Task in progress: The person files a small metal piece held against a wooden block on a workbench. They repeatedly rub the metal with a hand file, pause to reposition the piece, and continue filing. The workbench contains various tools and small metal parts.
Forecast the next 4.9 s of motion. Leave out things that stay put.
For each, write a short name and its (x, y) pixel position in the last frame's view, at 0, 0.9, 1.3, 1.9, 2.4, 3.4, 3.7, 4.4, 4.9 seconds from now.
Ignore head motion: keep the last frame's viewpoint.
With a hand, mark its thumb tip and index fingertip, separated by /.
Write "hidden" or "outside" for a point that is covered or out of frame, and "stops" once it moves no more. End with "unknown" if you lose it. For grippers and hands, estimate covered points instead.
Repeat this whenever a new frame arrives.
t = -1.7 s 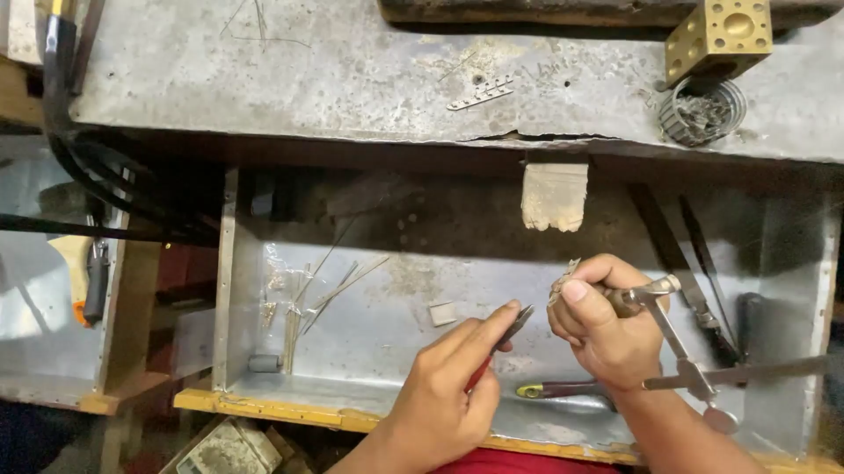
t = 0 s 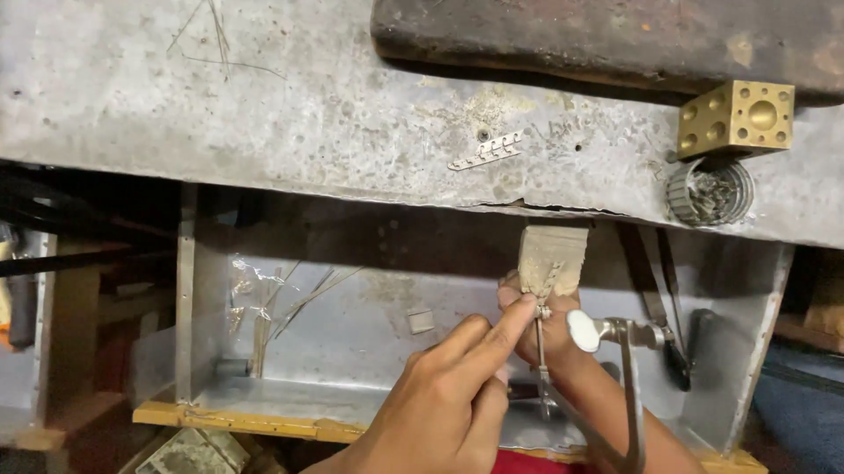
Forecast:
jeweler's saw: (629, 382) (648, 385) (628, 391) (607, 377) (589, 363) (628, 397) (642, 416) (615, 395) (605, 385)
left hand: (496, 372)/(533, 297) (498, 364)/(532, 290) (497, 366)/(531, 289) (495, 366)/(531, 291) (490, 366)/(528, 291) (484, 367)/(528, 292) (484, 367)/(527, 294) stops
right hand: (516, 285)/(520, 305) (498, 278)/(517, 298) (497, 271)/(506, 285) (494, 265)/(492, 288) (494, 269)/(499, 293) (502, 261)/(496, 280) (502, 262)/(497, 278) (498, 266)/(491, 277) (496, 267)/(491, 276)

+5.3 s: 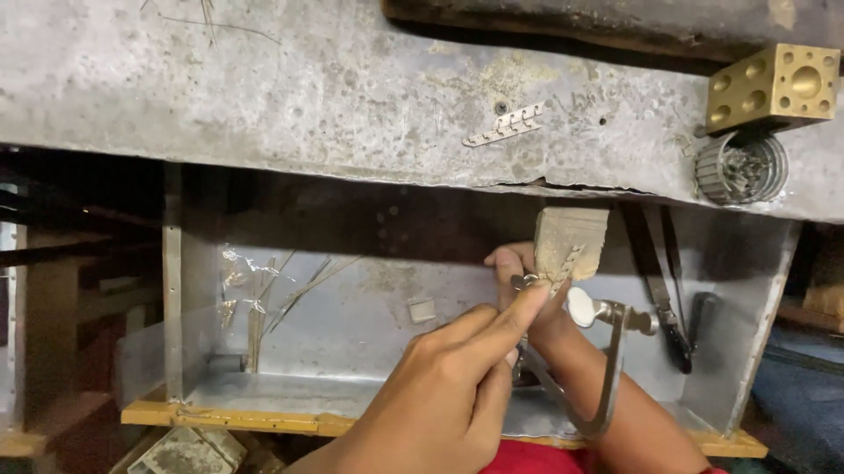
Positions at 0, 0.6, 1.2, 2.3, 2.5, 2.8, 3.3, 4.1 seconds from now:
jeweler's saw: (612, 366) (616, 364) (665, 391) (630, 373) (628, 382) (600, 350) (652, 394) (585, 336)

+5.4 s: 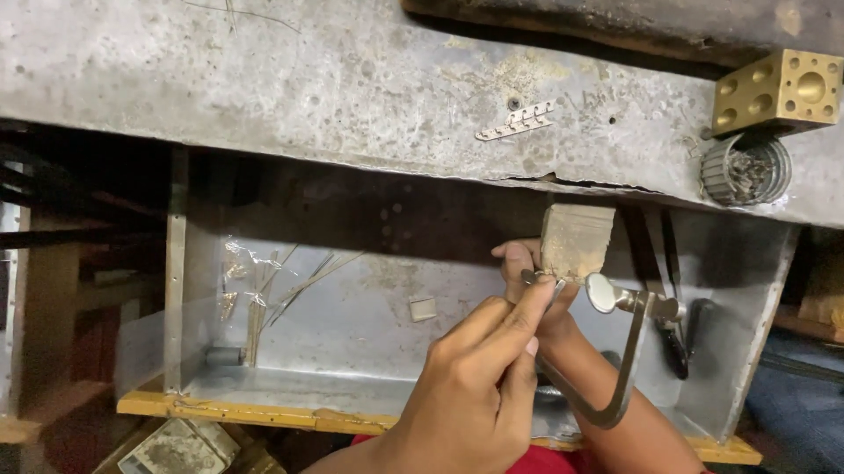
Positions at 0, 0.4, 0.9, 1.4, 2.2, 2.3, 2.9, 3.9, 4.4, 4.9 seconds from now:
jeweler's saw: (630, 353) (636, 356) (644, 378) (594, 335) (627, 370) (610, 358) (600, 346) (618, 346) (624, 343) (639, 349)
left hand: (523, 348)/(549, 280) (520, 354)/(547, 280) (520, 354)/(549, 278) (517, 353)/(546, 280) (518, 351)/(551, 281) (517, 353)/(550, 282) (517, 353)/(547, 283) (513, 349)/(544, 284) (500, 348)/(538, 279) (513, 346)/(542, 278)
right hand: (512, 246)/(499, 259) (512, 240)/(500, 257) (513, 237)/(497, 254) (507, 243)/(508, 259) (507, 233)/(497, 246) (504, 235)/(497, 244) (499, 231)/(491, 240) (509, 239)/(493, 258) (500, 247)/(485, 261) (509, 241)/(493, 262)

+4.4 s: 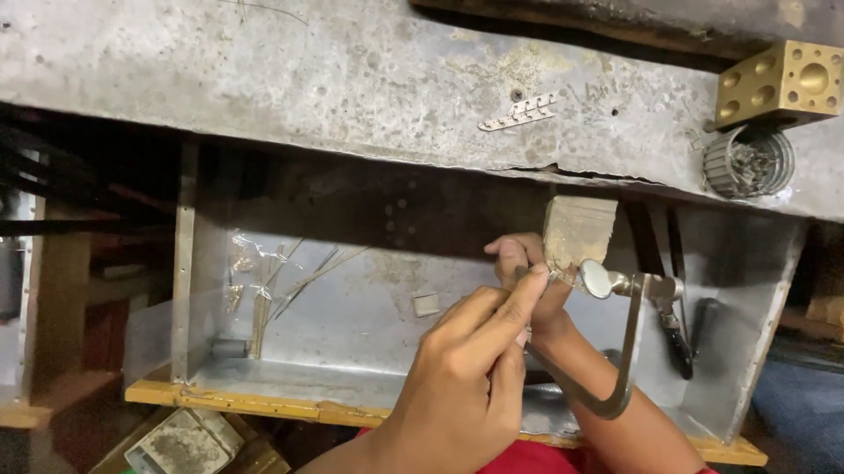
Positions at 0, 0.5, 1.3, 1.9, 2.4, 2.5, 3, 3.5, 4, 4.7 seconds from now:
jeweler's saw: (629, 338) (644, 344) (629, 347) (669, 384) (598, 330) (601, 339) (627, 358) (617, 381) (634, 358) (633, 355)
small patterned silver strip: (566, 276) (570, 277) (564, 274) (572, 279) (572, 280) (572, 280) (572, 277) (569, 294) (588, 289) (586, 285)
left hand: (505, 337)/(544, 270) (518, 336)/(548, 269) (514, 336)/(546, 270) (514, 335)/(543, 268) (512, 337)/(544, 271) (513, 334)/(543, 271) (510, 332)/(543, 270) (515, 340)/(550, 282) (541, 342)/(574, 277) (547, 339)/(575, 273)
right hand: (506, 242)/(491, 257) (515, 237)/(499, 257) (514, 231)/(496, 249) (516, 235)/(500, 247) (502, 239)/(491, 252) (504, 240)/(493, 252) (509, 239)/(499, 247) (510, 258)/(500, 265) (524, 245)/(518, 269) (524, 247)/(513, 264)

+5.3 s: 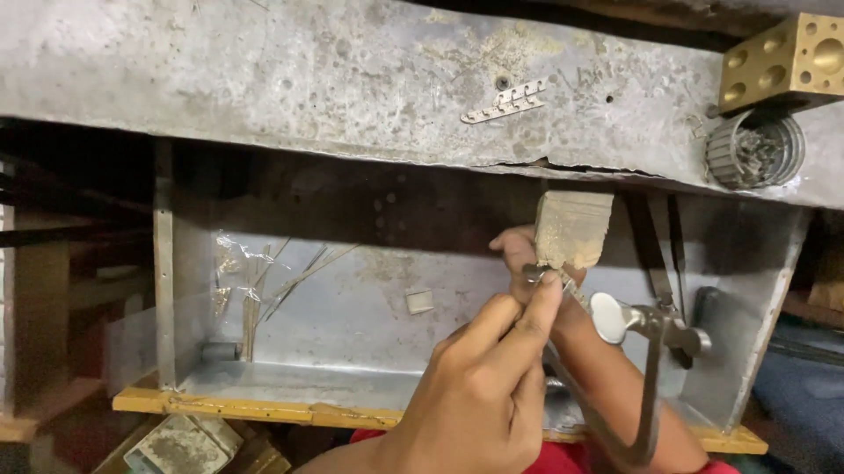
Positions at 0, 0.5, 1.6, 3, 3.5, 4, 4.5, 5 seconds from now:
jeweler's saw: (651, 369) (639, 357) (634, 366) (590, 321) (609, 337) (568, 303) (604, 328) (602, 319)
small patterned silver strip: (575, 292) (565, 284) (558, 284) hidden hidden hidden hidden (568, 293)
right hand: (508, 246)/(499, 247) (501, 235)/(490, 251) (501, 231)/(490, 244) (499, 238)/(488, 248) (500, 237)/(489, 246) (496, 237)/(485, 247) (500, 231)/(488, 240) (500, 231)/(490, 243)

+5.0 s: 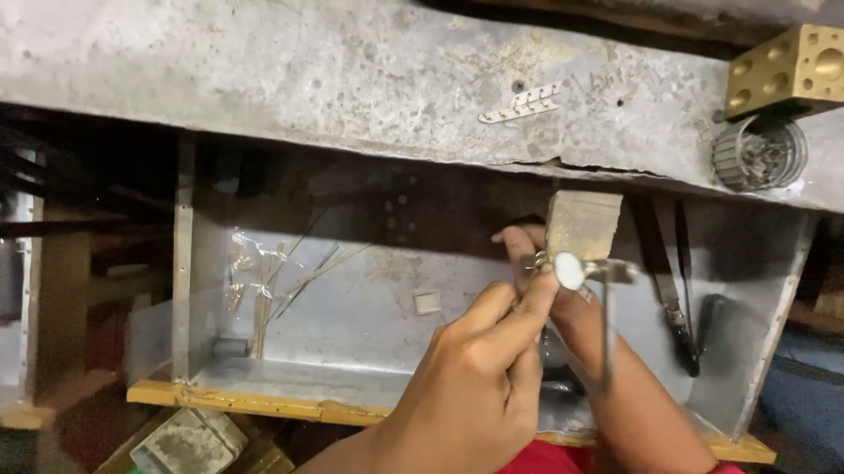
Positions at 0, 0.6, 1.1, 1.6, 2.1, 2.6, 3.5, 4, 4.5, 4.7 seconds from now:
jeweler's saw: (609, 323) (644, 365) (661, 401) (665, 417) (703, 443) (722, 449) (691, 421) (665, 415) (723, 361) (732, 348)
small red-handled pliers: hidden hidden (441, 385) (471, 372) (373, 285) (420, 290) (402, 271) (457, 289) (480, 290) (501, 295)
small patterned silver strip: (580, 288) (532, 319) (493, 344) (513, 348) (563, 329) (592, 322) (570, 307) (544, 311) (523, 320) (534, 314)
left hand: (524, 340)/(558, 270) (521, 376)/(564, 317) (451, 395)/(471, 333) (449, 392)/(478, 353) (370, 312)/(389, 299) (426, 342)/(408, 319) (395, 294)/(393, 309) (483, 328)/(490, 302) (513, 328)/(520, 321) (529, 345)/(531, 334)
right hand: (510, 234)/(499, 245) (514, 252)/(503, 265) (552, 274)/(535, 279) (531, 351)/(528, 335) (579, 348)/(575, 343) (605, 348)/(599, 341) (584, 327)/(582, 326) (558, 331)/(559, 325) (543, 311)/(534, 312) (551, 299)/(538, 304)

